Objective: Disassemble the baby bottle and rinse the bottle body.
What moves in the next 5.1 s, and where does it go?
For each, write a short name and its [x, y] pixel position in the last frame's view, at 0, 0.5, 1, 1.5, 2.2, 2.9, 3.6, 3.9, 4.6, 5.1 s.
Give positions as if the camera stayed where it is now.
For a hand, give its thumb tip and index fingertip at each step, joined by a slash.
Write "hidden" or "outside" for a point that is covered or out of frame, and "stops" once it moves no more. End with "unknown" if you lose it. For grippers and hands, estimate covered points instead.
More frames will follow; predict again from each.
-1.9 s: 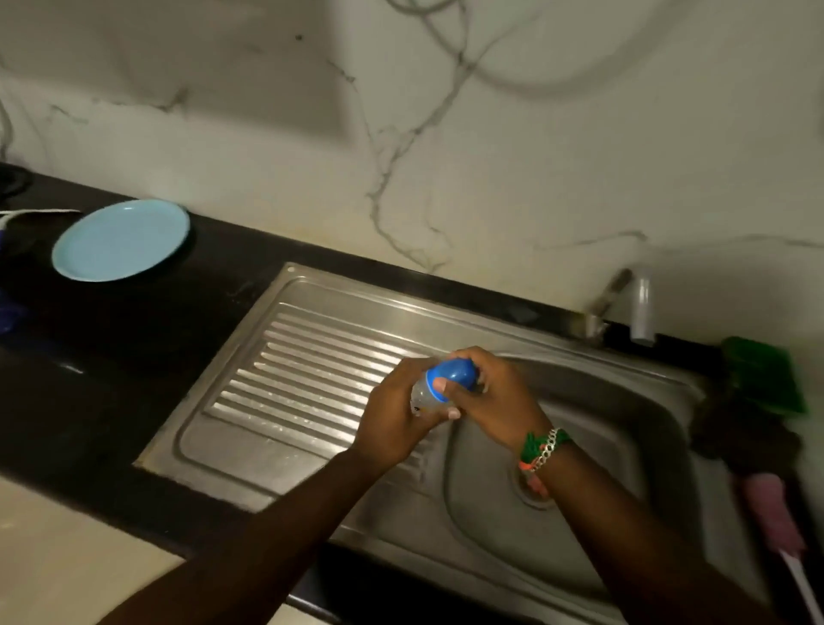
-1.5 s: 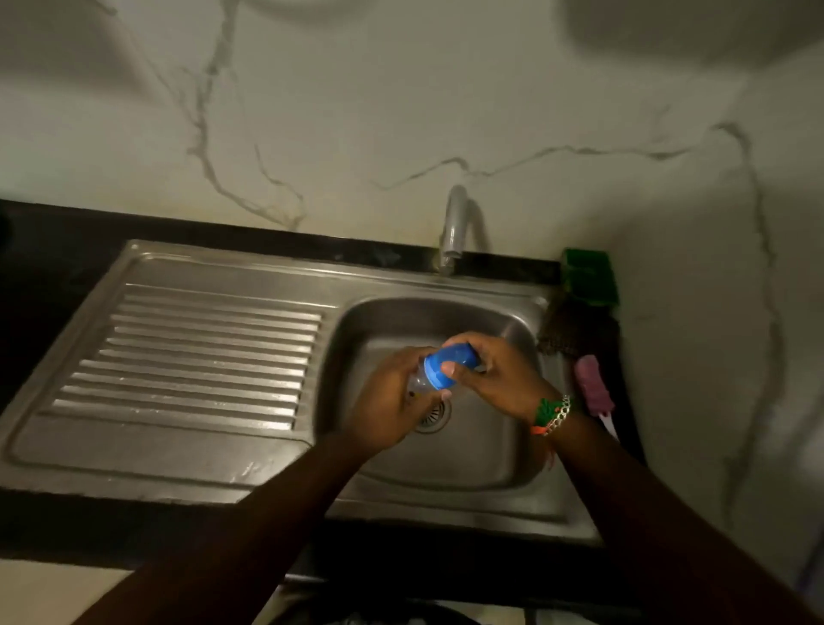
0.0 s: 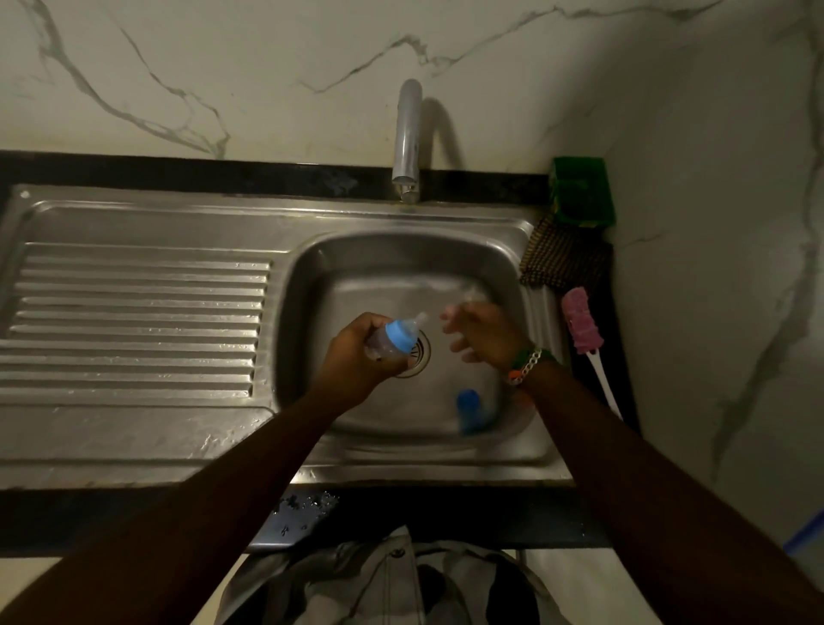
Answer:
clear baby bottle body: [381, 343] [394, 337] [391, 331] [399, 334] [368, 326] [368, 266] [395, 227] [398, 229] [392, 220] [395, 226]
light blue bottle ring with nipple: [402, 336] [417, 341] [407, 331] [418, 332] [435, 397] stops
left hand: [415, 366]/[397, 333] [419, 366]/[409, 323] [417, 363]/[410, 314] [422, 363]/[415, 318] [394, 347]/[369, 321] [392, 276]/[382, 255] [415, 234]/[406, 211] [420, 236]/[409, 210] [409, 225]/[397, 195] [375, 200]/[394, 213]
right hand: [443, 311]/[441, 325] [409, 327]/[416, 339] [410, 328]/[415, 311] [409, 322]/[416, 316] [446, 404]/[440, 387] [450, 253]/[445, 219] [444, 202]/[421, 170] [445, 251]/[406, 221] [430, 249]/[397, 200] [402, 250]/[384, 208]

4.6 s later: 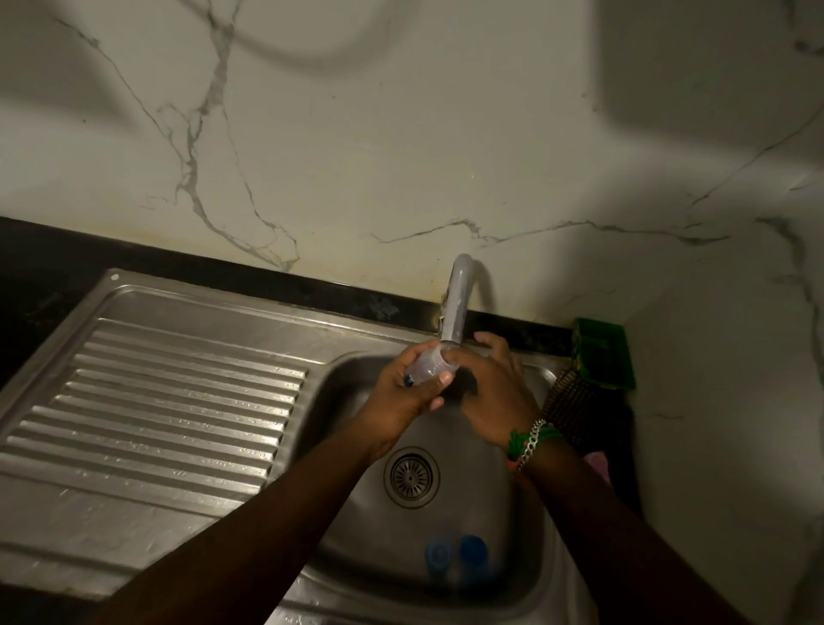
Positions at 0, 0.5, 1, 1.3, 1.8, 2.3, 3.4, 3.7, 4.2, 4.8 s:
clear baby bottle body: [431, 366] [433, 370] [427, 361] [424, 364] [410, 369] [418, 369] [445, 371] [453, 374] [427, 376] [426, 370]
left hand: [447, 375]/[439, 344] [419, 346]/[432, 354] [416, 351]/[422, 341] [404, 346]/[431, 353] [395, 344]/[418, 360] [400, 350]/[420, 363] [424, 359]/[438, 361] [436, 355]/[449, 358] [406, 358]/[423, 362] [413, 351]/[429, 357]
right hand: [463, 398]/[439, 350] [437, 396]/[426, 354] [437, 367]/[427, 362] [436, 356]/[428, 354] [423, 373]/[421, 354] [422, 401]/[422, 356] [434, 361]/[438, 375] [456, 345]/[453, 369] [434, 348]/[431, 376] [426, 400]/[424, 366]

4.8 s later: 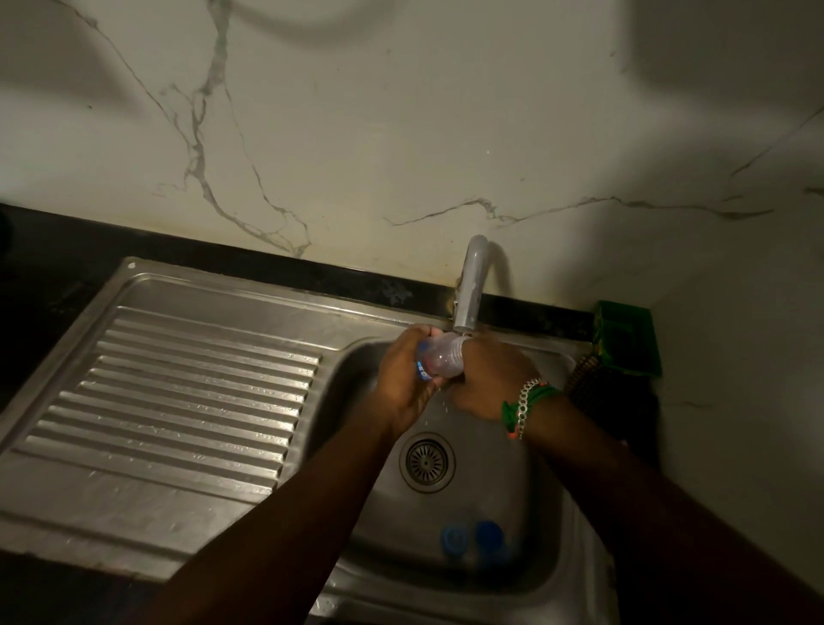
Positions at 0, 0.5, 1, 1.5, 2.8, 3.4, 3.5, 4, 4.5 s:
clear baby bottle body: [440, 357] [443, 368] [442, 375] [435, 380] [427, 362] [427, 368] [432, 376] [440, 377] [445, 374]
left hand: [427, 337]/[443, 344] [429, 344]/[446, 354] [423, 345]/[441, 351] [426, 353]/[438, 357] [412, 343]/[420, 345] [433, 374]/[422, 349] [438, 385]/[428, 355] [444, 378]/[436, 355] [452, 371]/[445, 355]
right hand: [440, 388]/[438, 353] [455, 403]/[457, 344] [455, 414]/[459, 352] [456, 425]/[450, 350] [451, 347]/[441, 374] [448, 355]/[437, 374] [452, 358]/[442, 380] [458, 355]/[456, 371] [457, 365]/[451, 374]

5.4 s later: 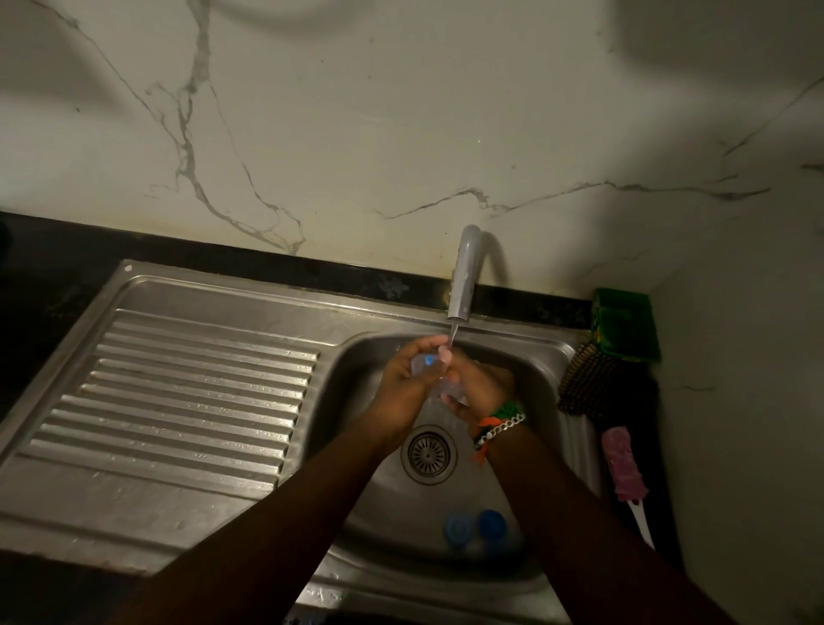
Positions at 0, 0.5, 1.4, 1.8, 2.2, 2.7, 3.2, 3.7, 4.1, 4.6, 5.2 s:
clear baby bottle body: [438, 375] [444, 370] [453, 370] [451, 363] [441, 359] [452, 371] [449, 358] [435, 366] [452, 366] [447, 371] [441, 374]
left hand: [448, 361]/[448, 347] [459, 358]/[436, 348] [452, 355]/[464, 337] [460, 364]/[458, 328] [441, 344]/[451, 333] [447, 335]/[453, 335] [447, 329]/[460, 342] [427, 325]/[454, 336] [431, 329]/[464, 341] [458, 345]/[465, 347] [454, 337]/[469, 353]
right hand: [441, 352]/[440, 362] [458, 360]/[449, 371] [466, 330]/[454, 352] [455, 334]/[451, 344] [458, 326]/[448, 337] [469, 327]/[452, 346] [460, 329]/[445, 341] [445, 345]/[432, 335] [476, 330]/[462, 337] [463, 345]/[452, 336] [459, 360]/[455, 346]

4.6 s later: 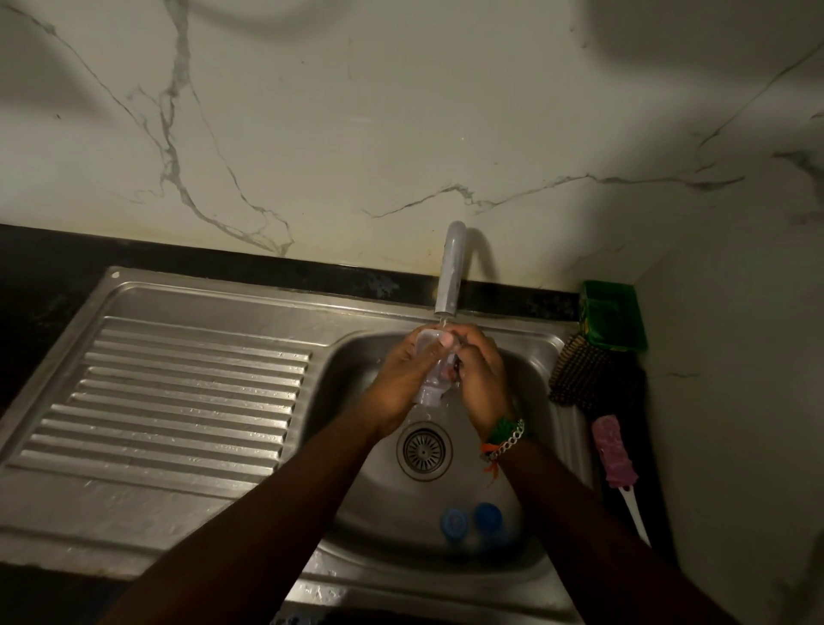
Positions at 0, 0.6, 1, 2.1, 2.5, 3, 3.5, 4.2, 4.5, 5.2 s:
clear baby bottle body: [436, 366] [431, 369] [429, 366] [424, 352] [433, 351] [428, 345] [439, 357] [429, 349] [435, 362] [436, 361]
left hand: [447, 340]/[454, 342] [442, 332]/[458, 348] [443, 326]/[459, 343] [401, 319]/[433, 342] [417, 326]/[450, 351] [412, 324]/[437, 339] [416, 326]/[433, 338] [413, 319]/[435, 324] [415, 339]/[434, 343] [417, 336]/[432, 341]
right hand: [452, 340]/[440, 331] [448, 355]/[444, 341] [450, 348]/[444, 336] [464, 372]/[448, 350] [456, 384]/[438, 343] [447, 386]/[433, 339] [454, 399]/[440, 359] [429, 393]/[440, 327] [444, 394]/[444, 341] [441, 406]/[442, 334]

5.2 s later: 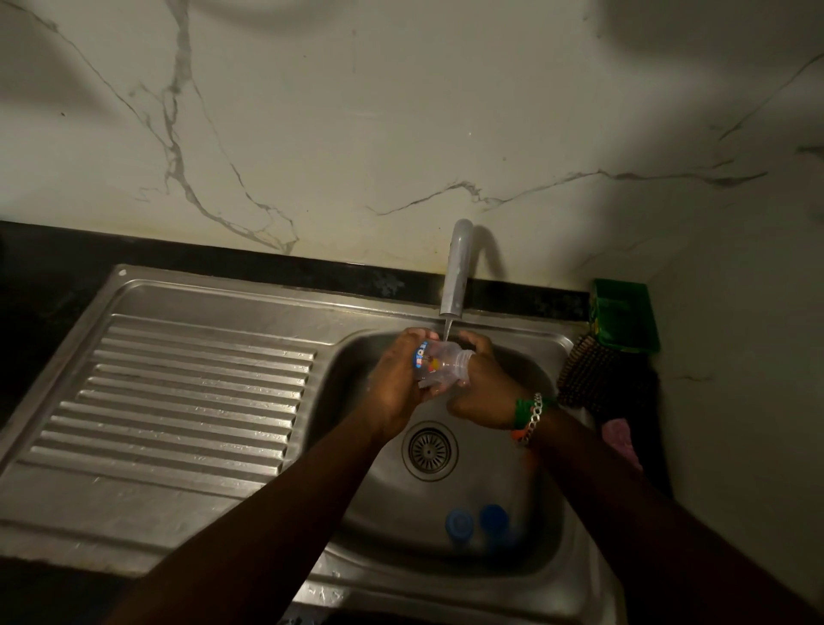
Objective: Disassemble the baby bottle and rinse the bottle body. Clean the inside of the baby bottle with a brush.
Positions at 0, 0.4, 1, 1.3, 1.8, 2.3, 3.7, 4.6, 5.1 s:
clear baby bottle body: [442, 362] [442, 359] [431, 355] [434, 356] [430, 355] [437, 368] [418, 380] [429, 399] [418, 411]
pink sponge bottle brush with white handle: [622, 443] [622, 443] [622, 443] [622, 443] [622, 443] [622, 443] [493, 426] [505, 448] [498, 456]
left hand: [422, 336]/[437, 341] [423, 331]/[436, 342] [413, 343]/[437, 353] [420, 346]/[444, 353] [416, 347]/[440, 353] [452, 361]/[440, 349] [394, 356]/[411, 351] [421, 380]/[434, 370] [402, 384]/[420, 380]
right hand: [446, 408]/[448, 334] [456, 406]/[443, 360] [478, 319]/[458, 301] [453, 316]/[441, 288] [464, 313]/[449, 285] [489, 388]/[479, 360] [506, 422]/[487, 386] [475, 440]/[493, 417] [498, 468]/[479, 411]

